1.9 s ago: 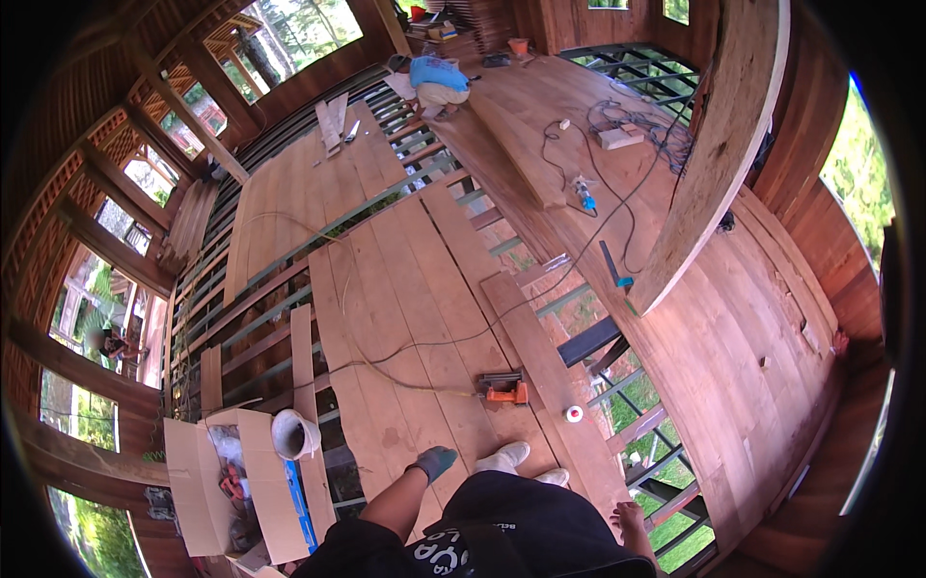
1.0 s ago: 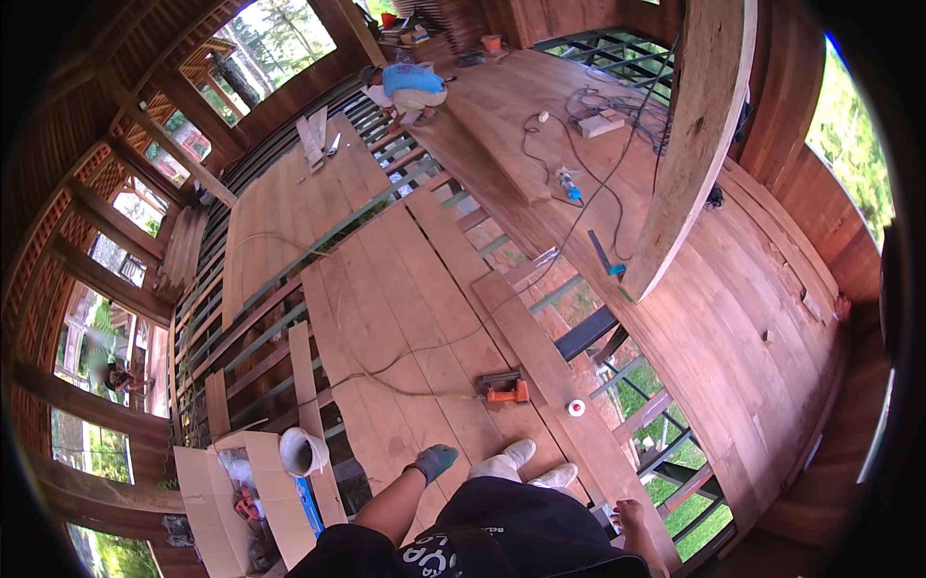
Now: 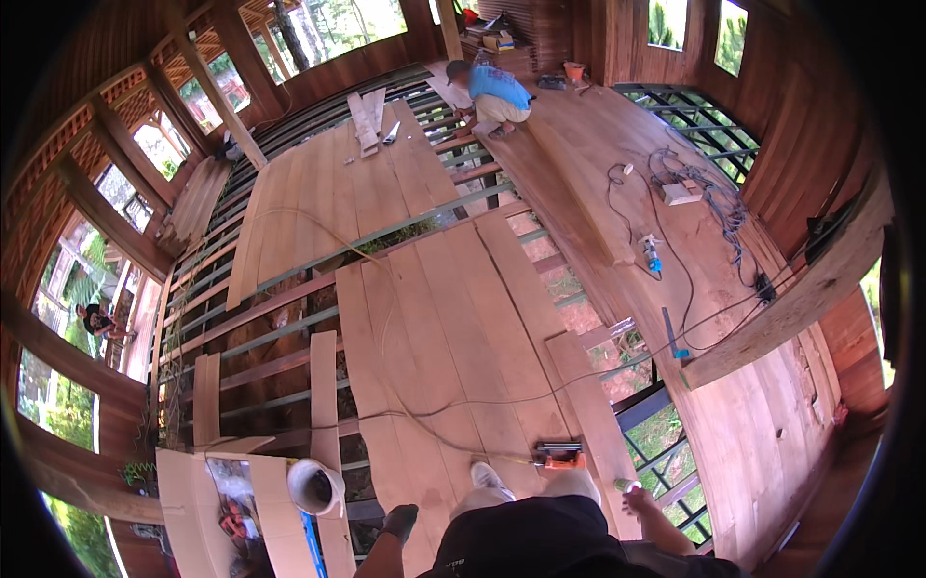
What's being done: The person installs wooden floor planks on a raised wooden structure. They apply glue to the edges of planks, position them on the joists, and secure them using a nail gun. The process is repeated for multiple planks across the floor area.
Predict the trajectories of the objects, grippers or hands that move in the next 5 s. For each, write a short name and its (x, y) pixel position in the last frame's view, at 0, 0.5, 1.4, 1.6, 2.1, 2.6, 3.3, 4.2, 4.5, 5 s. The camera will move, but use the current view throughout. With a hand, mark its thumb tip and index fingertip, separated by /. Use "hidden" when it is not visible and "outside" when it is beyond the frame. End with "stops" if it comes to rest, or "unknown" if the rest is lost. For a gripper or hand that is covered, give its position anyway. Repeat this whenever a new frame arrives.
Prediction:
left hand: (414, 508)/(415, 511) (402, 422)/(405, 428) (327, 253)/(326, 257) (332, 175)/(334, 180) (365, 152)/(364, 159) (395, 127)/(392, 134) (391, 134)/(391, 137) stops
right hand: (621, 496)/(621, 500) (571, 441)/(581, 445) (492, 239)/(497, 246) (476, 245)/(482, 252) (436, 138)/(438, 143) (414, 124)/(423, 129) (394, 122)/(407, 133) (388, 125)/(399, 136) stops

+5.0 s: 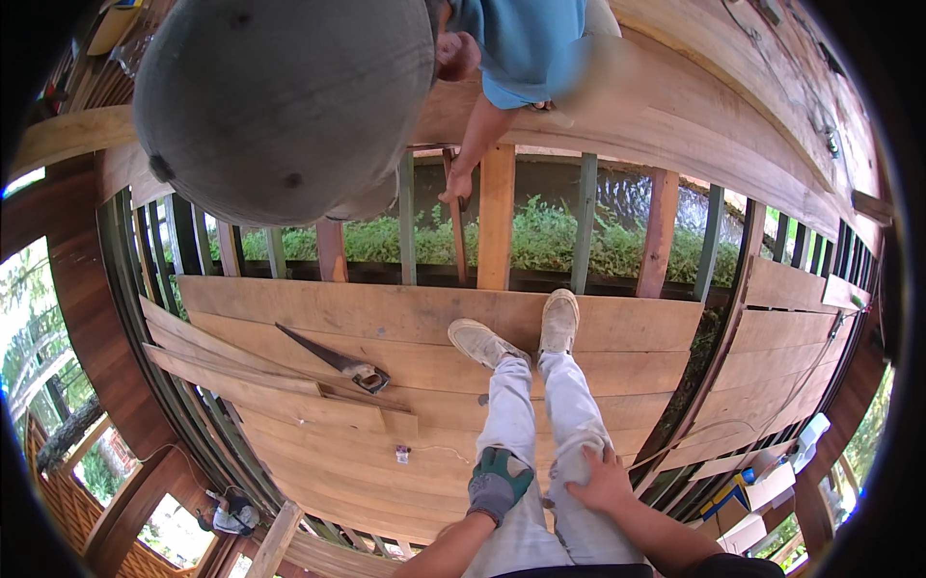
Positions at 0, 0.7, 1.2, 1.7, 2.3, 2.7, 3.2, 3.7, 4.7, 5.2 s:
left hand: (528, 472)/(506, 453) (512, 463)/(492, 446) (484, 462)/(471, 446) (429, 422)/(414, 404) (716, 430)/(705, 419) (730, 360)/(725, 338) (837, 446)/(835, 436) (825, 370)/(821, 359) (839, 371)/(836, 373) (847, 364)/(845, 366)
right hand: (571, 486)/(591, 446) (529, 312)/(535, 285) (608, 531)/(619, 525) (535, 539)/(543, 528) (620, 528)/(616, 524) (691, 512)/(687, 510) (738, 489)/(734, 489) (799, 482)/(797, 480) (846, 413)/(843, 415) (878, 357)/(877, 352)

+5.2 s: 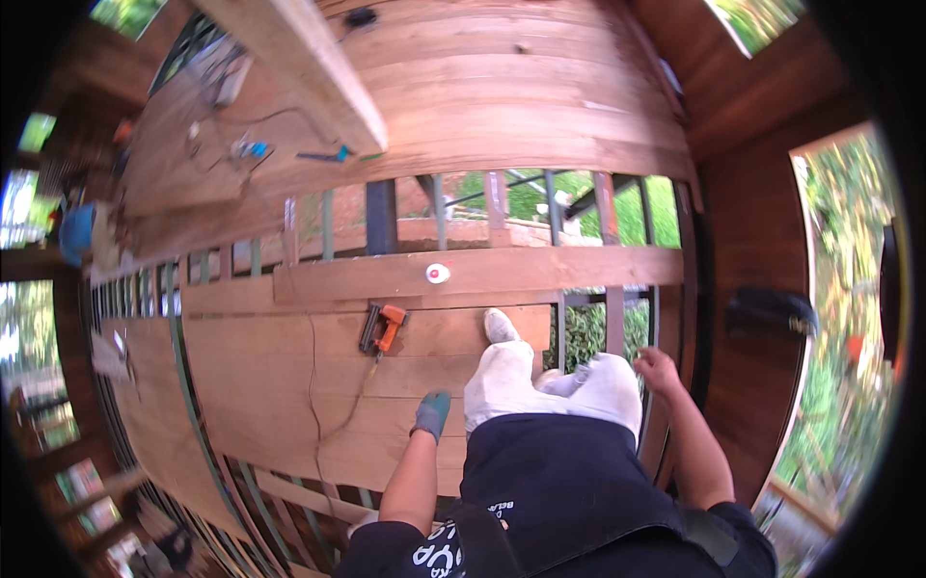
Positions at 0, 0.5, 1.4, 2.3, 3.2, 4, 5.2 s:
green and white glue bottle with red nozzle: (437, 273) (437, 273) (437, 273) (435, 275) (538, 169) (421, 209) (402, 222)
left hand: (445, 394)/(446, 399) (555, 370)/(548, 366) (628, 359)/(610, 355) (437, 267)/(419, 268) (424, 268)/(409, 267) (415, 270)/(397, 275) (414, 269)/(396, 273)
right hand: (637, 363)/(640, 352) (604, 343)/(607, 334) (622, 363)/(621, 357) (523, 274)/(523, 275) (560, 165)/(550, 158) (427, 203)/(432, 195) (406, 219)/(409, 214)

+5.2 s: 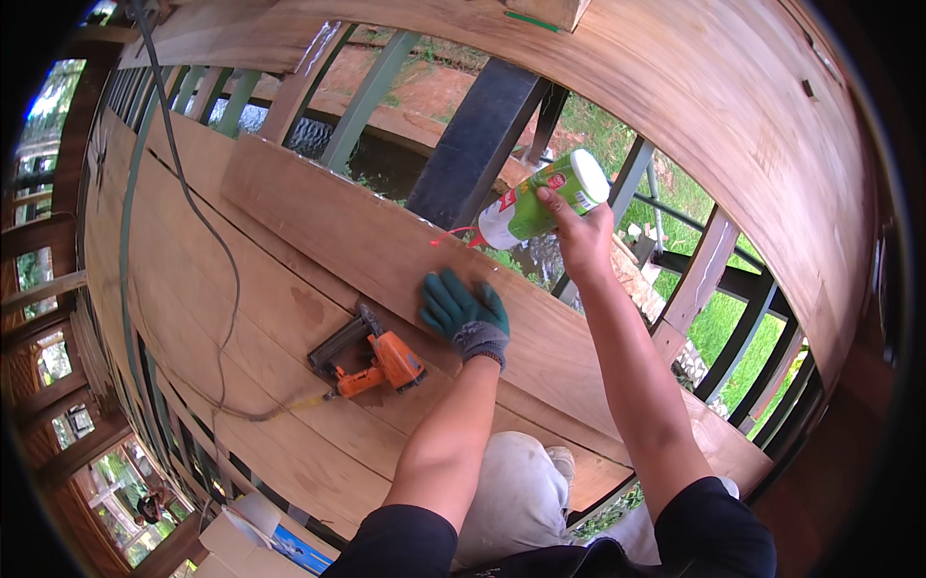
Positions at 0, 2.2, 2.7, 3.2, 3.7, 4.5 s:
green and white glue bottle with red nozzle: (541, 201) (631, 263) (692, 303) (722, 336) (758, 374) (768, 392)
left hand: (484, 285)/(445, 271) (469, 286)/(436, 274) (464, 277)/(430, 266) (459, 274)/(425, 263) (450, 269)/(417, 259) (439, 264)/(409, 254)
right hand: (543, 192)/(553, 181) (606, 250)/(621, 228) (657, 282)/(668, 263) (687, 311)/(697, 293) (723, 341)/(729, 327) (743, 355)/(739, 350)

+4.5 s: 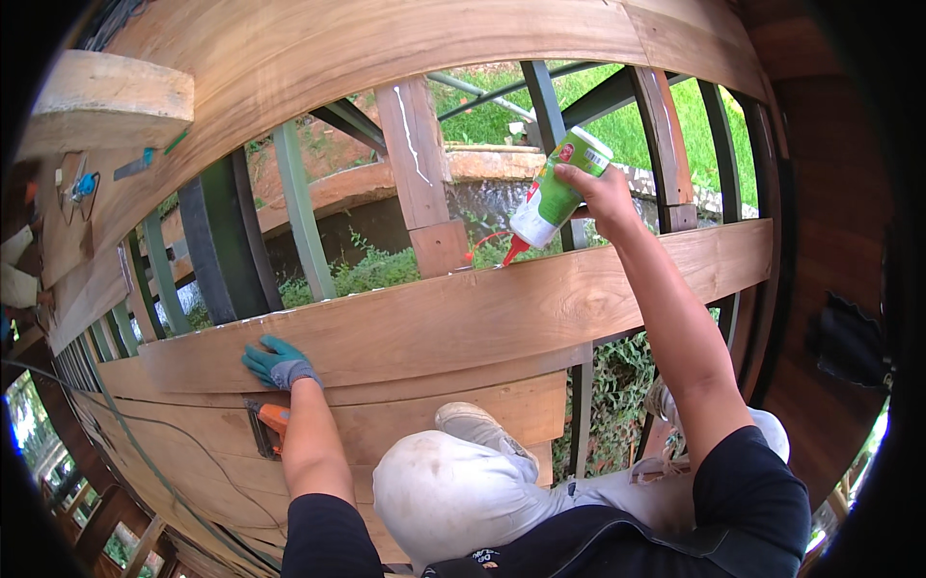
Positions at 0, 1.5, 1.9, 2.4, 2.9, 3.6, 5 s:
green and white glue bottle with red nozzle: (558, 192) (644, 183) (660, 179) (683, 177) (719, 179) (746, 181) (825, 191)
left hand: (264, 338)/(249, 346) (368, 335)/(335, 326) (434, 342)/(398, 315) (429, 347)/(383, 314) (421, 349)/(372, 314) unknown
right hand: (558, 168)/(561, 165) (662, 184)/(668, 153) (689, 186)/(692, 156) (723, 190)/(726, 161) (750, 186)/(753, 166) (769, 186)/(773, 170) (813, 183)/(819, 180)

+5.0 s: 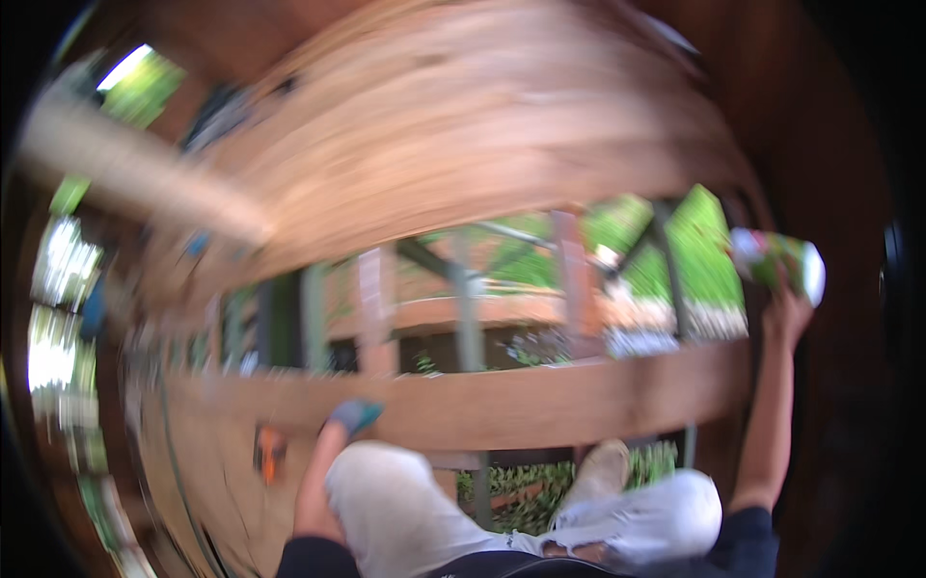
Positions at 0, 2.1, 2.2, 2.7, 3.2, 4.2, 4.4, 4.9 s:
green and white glue bottle with red nozzle: (776, 263) (283, 508) stops
long wooden floor plank: (463, 410) (463, 410) (463, 410) (398, 388) (432, 386) (388, 301) (395, 305) (396, 302)
left hand: (385, 406)/(376, 402) (331, 452)/(340, 454) (326, 431)/(336, 433) (321, 419)/(334, 414) (295, 401)/(312, 391) (322, 327)/(327, 325) (345, 321)/(349, 322) (348, 323)/(344, 331)
right hand: (771, 261)/(788, 252) (683, 407)/(681, 409) (680, 414)/(675, 414) (688, 390)/(680, 386) (724, 373)/(714, 375) (764, 275)/(757, 287) (746, 281)/(735, 284) (717, 268)/(705, 269)

